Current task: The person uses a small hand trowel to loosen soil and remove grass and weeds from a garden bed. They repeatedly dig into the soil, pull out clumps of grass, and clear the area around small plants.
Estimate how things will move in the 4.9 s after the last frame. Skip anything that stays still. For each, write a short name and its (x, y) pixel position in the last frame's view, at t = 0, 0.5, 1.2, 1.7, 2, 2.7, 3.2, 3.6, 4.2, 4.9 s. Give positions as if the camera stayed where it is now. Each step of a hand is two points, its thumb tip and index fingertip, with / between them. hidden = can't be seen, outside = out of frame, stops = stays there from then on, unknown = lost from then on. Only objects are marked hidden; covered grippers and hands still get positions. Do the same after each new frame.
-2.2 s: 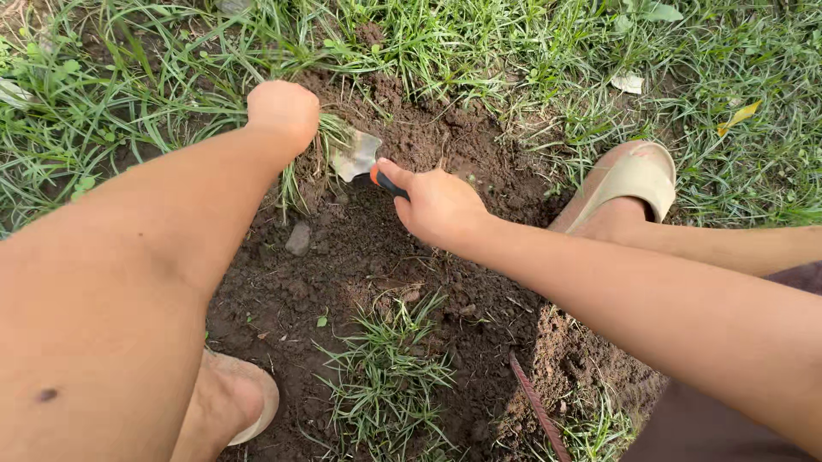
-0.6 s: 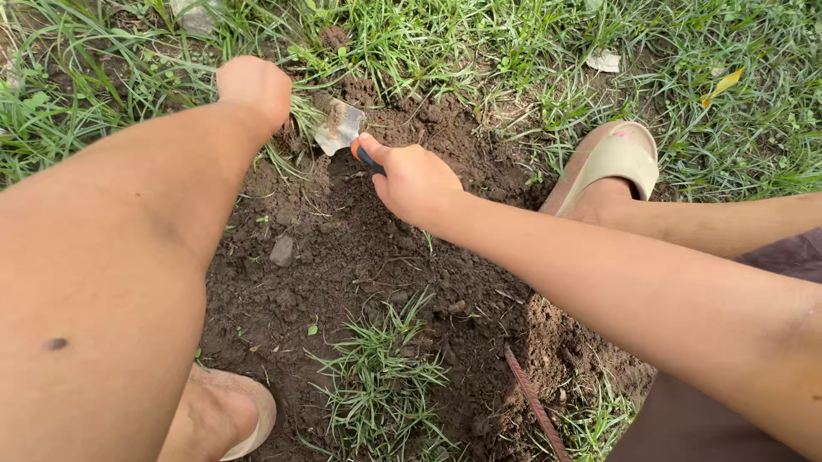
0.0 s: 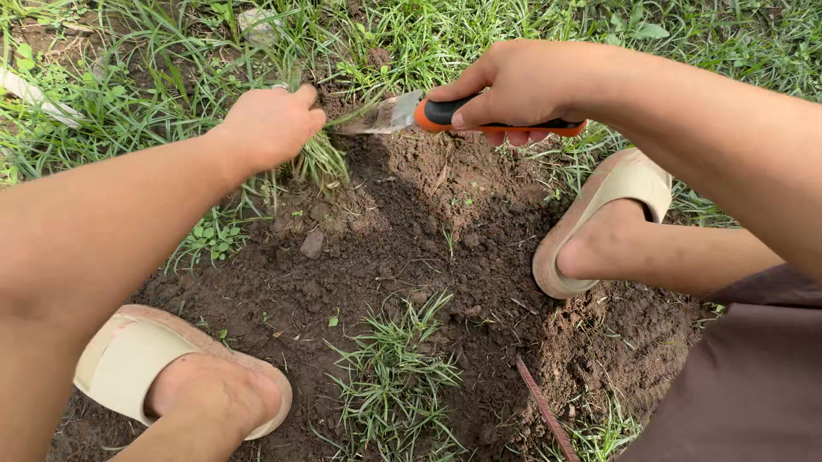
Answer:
hand trowel with orange and black handle: (430, 114) (354, 129) (397, 94) (416, 120) (369, 135) (338, 203) (301, 147) (340, 163) (298, 138) (347, 158)
large grass clump with roots: (315, 145) (295, 114) (288, 123) (328, 180) (339, 218) (389, 315) stops
small tuft of grass: hidden hidden hidden hidden hidden hidden hidden (234, 96) (246, 151) (220, 159)
left hand: (302, 133)/(303, 129) (277, 84)/(276, 84) (254, 104)/(261, 94) (295, 188)/(298, 165) (309, 225)/(311, 206) (296, 233)/(295, 220) (267, 122)/(255, 104) (260, 124)/(259, 122) (244, 131)/(246, 122) (233, 180)/(233, 178)
right hand: (461, 125)/(429, 106) (380, 161)/(362, 116) (464, 114)/(407, 65) (473, 152)/(441, 72) (417, 172)/(379, 99) (395, 228)/(340, 189) (327, 153)/(321, 156) (374, 194)/(354, 155) (326, 154)/(309, 131) (382, 180)/(353, 150)

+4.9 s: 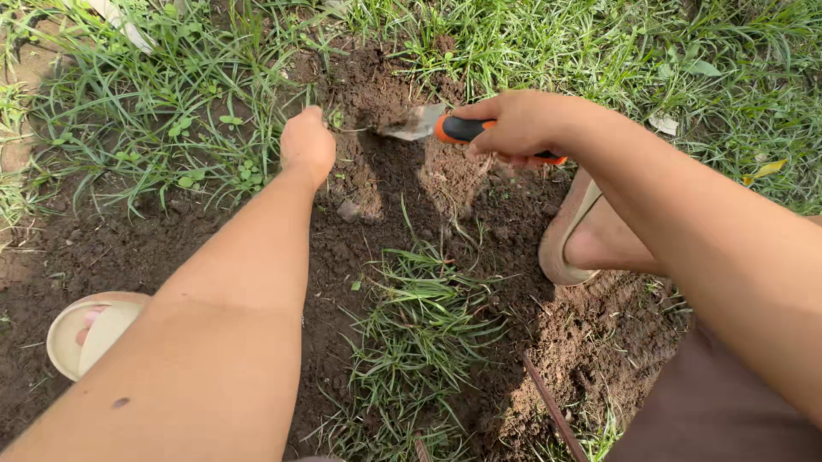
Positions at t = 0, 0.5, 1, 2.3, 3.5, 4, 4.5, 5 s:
hand trowel with orange and black handle: (446, 128) (415, 102) (404, 148) (388, 133) (418, 144) (448, 92) (432, 147) (390, 157)
small tuft of grass: (312, 109) (321, 84) (327, 89) (332, 93) (317, 64) (332, 170) (375, 224) hidden
left hand: (318, 131)/(316, 129) (324, 92)/(313, 92) (320, 97)/(322, 93) (343, 106)/(331, 109) (325, 83)/(317, 84) (342, 160)/(350, 169) (377, 211)/(358, 202) (294, 192)/(281, 182)
right hand: (474, 154)/(449, 124) (438, 108)/(417, 96) (430, 192)/(414, 144) (419, 182)/(404, 130) (442, 177)/(440, 165) (507, 139)/(510, 102) (469, 184)/(456, 134) (438, 190)/(414, 149)

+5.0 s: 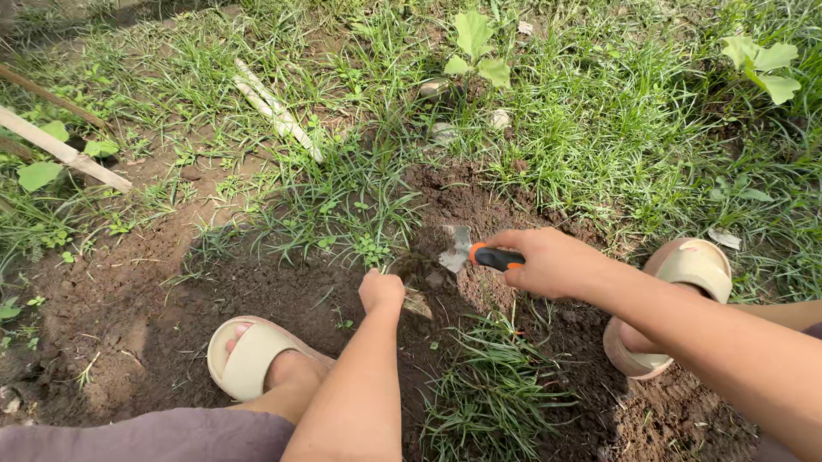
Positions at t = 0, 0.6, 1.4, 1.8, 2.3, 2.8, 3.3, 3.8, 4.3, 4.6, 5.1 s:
hand trowel with orange and black handle: (474, 254) (458, 240) (456, 275) (499, 232) (479, 247) (472, 286) (451, 266) (473, 284) (481, 254) (458, 292) (481, 252)
left hand: (387, 278)/(377, 270) (394, 258)/(394, 256) (368, 258)/(357, 251) (349, 251)/(335, 246) (371, 243)/(361, 261) (386, 266)/(386, 268) (390, 257)/(390, 258) (389, 278)/(386, 275) (388, 277)/(390, 285) (391, 277)/(392, 281) (387, 273)/(387, 279)
right hand: (509, 279)/(491, 249) (495, 266)/(466, 239) (502, 289)/(462, 271) (537, 256)/(505, 226) (518, 261)/(485, 249) (508, 321)/(476, 282) (489, 283)/(453, 268) (512, 315)/(477, 282) (529, 265)/(486, 257) (496, 326)/(466, 291) (514, 267)/(485, 251)

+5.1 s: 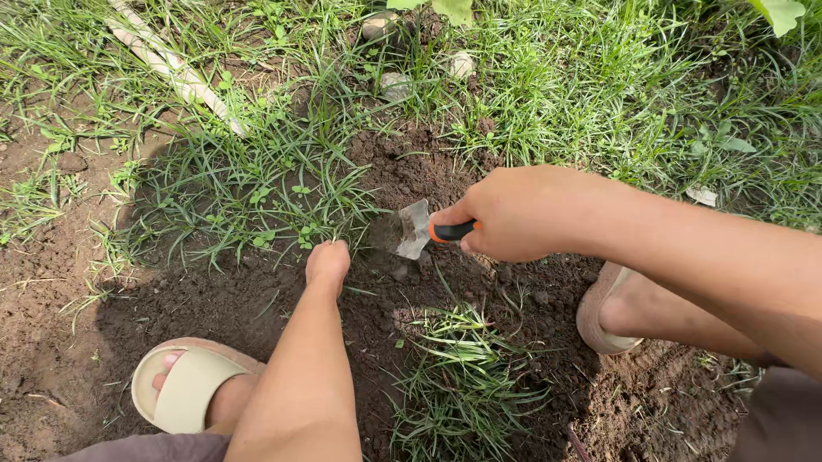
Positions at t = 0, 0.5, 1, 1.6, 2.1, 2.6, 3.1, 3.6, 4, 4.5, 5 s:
hand trowel with orange and black handle: (432, 230) (414, 256) (432, 227) (449, 190) (431, 239) (449, 203) (425, 243) (440, 191) (391, 249) (395, 245) (383, 256)
bunch of grass and leafy weeds: (330, 235) (327, 227) (336, 210) (320, 220) (315, 213) (337, 186) (343, 192) (296, 224) (320, 209) (334, 195) (349, 208)
left hand: (336, 246)/(338, 251) (338, 244)/(340, 251) (351, 226)/(334, 237) (306, 257)/(311, 252) (339, 221)/(333, 210) (353, 207)/(333, 208) (341, 209)/(341, 204) (292, 234)/(292, 230) (328, 221)/(316, 221) (336, 220)/(339, 204) (342, 223)/(336, 224)
right hand: (470, 247)/(437, 227) (456, 291)/(417, 267) (462, 241)/(435, 217) (511, 176)/(446, 189) (469, 260)/(440, 242) (500, 215)/(465, 196) (460, 282)/(434, 242) (478, 202)/(436, 184) (419, 268)/(395, 242) (438, 266)/(400, 236) (414, 282)/(397, 263)

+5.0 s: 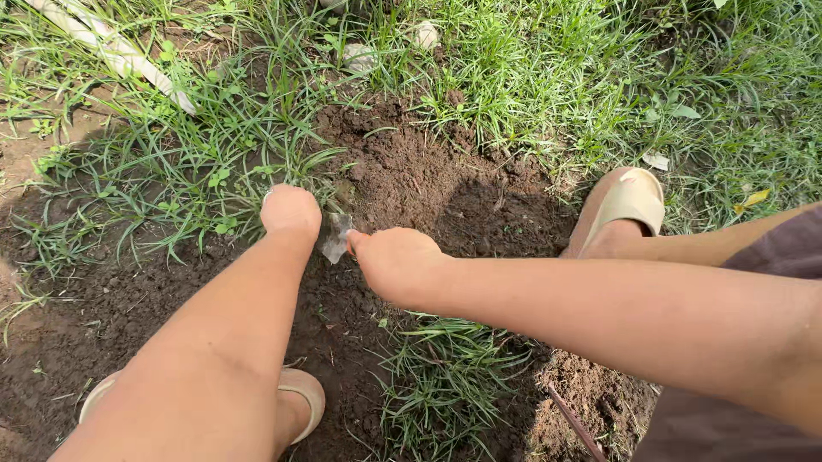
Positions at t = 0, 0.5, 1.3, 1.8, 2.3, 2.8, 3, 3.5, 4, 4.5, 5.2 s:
hand trowel with orange and black handle: (345, 240) (354, 247) (407, 161) (432, 189) (362, 156) (382, 182) (380, 172) (344, 158) (372, 171) (401, 138) (335, 198)
bunch of grass and leafy weeds: (306, 187) (291, 196) (302, 166) (261, 218) (310, 140) (310, 144) (343, 190) (283, 121) (279, 138) (325, 196) (256, 160)
left hand: (298, 204)/(292, 206) (285, 210)/(286, 212) (301, 138)/(298, 140) (283, 250)/(260, 243) (307, 158)/(309, 151) (291, 147)/(290, 145) (332, 205)/(323, 201) (284, 142)/(276, 138) (271, 155)/(273, 150) (306, 201)/(306, 196) (254, 170)/(250, 167)
right hand: (381, 267)/(361, 246) (389, 273)/(360, 243) (462, 176)/(413, 150) (482, 206)/(434, 179) (387, 163)/(365, 158) (410, 209)/(385, 173) (419, 200)/(377, 174) (372, 174)/(350, 163) (408, 203)/(376, 168) (471, 156)/(398, 143) (373, 223)/(343, 188)

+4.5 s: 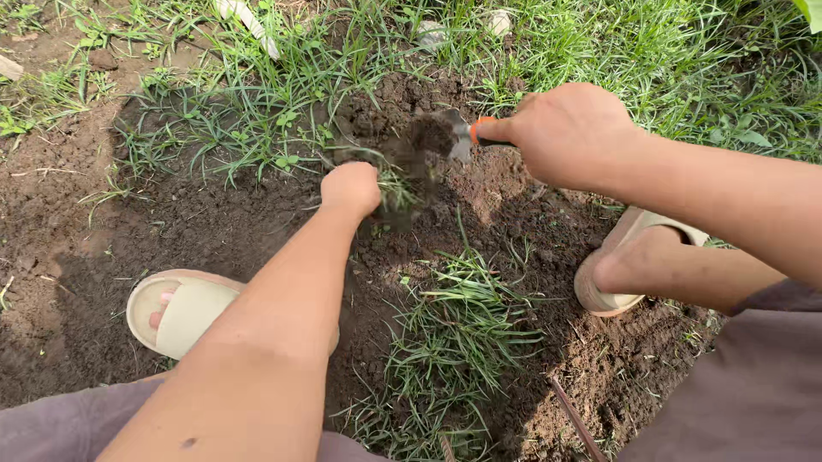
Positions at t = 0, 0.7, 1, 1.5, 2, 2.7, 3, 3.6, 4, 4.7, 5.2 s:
hand trowel with orange and black handle: (473, 132) (397, 188) (391, 180) (401, 168) (359, 167) (346, 197) (342, 163) (341, 200) (343, 195) (336, 107) (346, 210)
bunch of grass and leafy weeds: (387, 187) (331, 151) (334, 170) (320, 177) (292, 192) (264, 153) (261, 168) (277, 161) (268, 162) (299, 218) (297, 228)
left hand: (371, 188)/(370, 185) (328, 159)/(325, 157) (315, 172)/(321, 172) (316, 197)/(314, 198) (281, 207)/(272, 201) (275, 169)/(265, 174) (278, 187)/(277, 188) (280, 176)/(274, 171) (277, 179)/(268, 182) (303, 210)/(300, 222) (296, 225)/(291, 237)
right hand: (531, 154)/(469, 137) (426, 215)/(406, 181) (425, 208)/(400, 176) (439, 192)/(409, 165) (394, 183)/(365, 163) (379, 223)/(354, 187) (385, 180)/(348, 154) (378, 224)/(351, 194) (385, 222)/(348, 189) (373, 150)/(360, 94) (396, 238)/(360, 193)

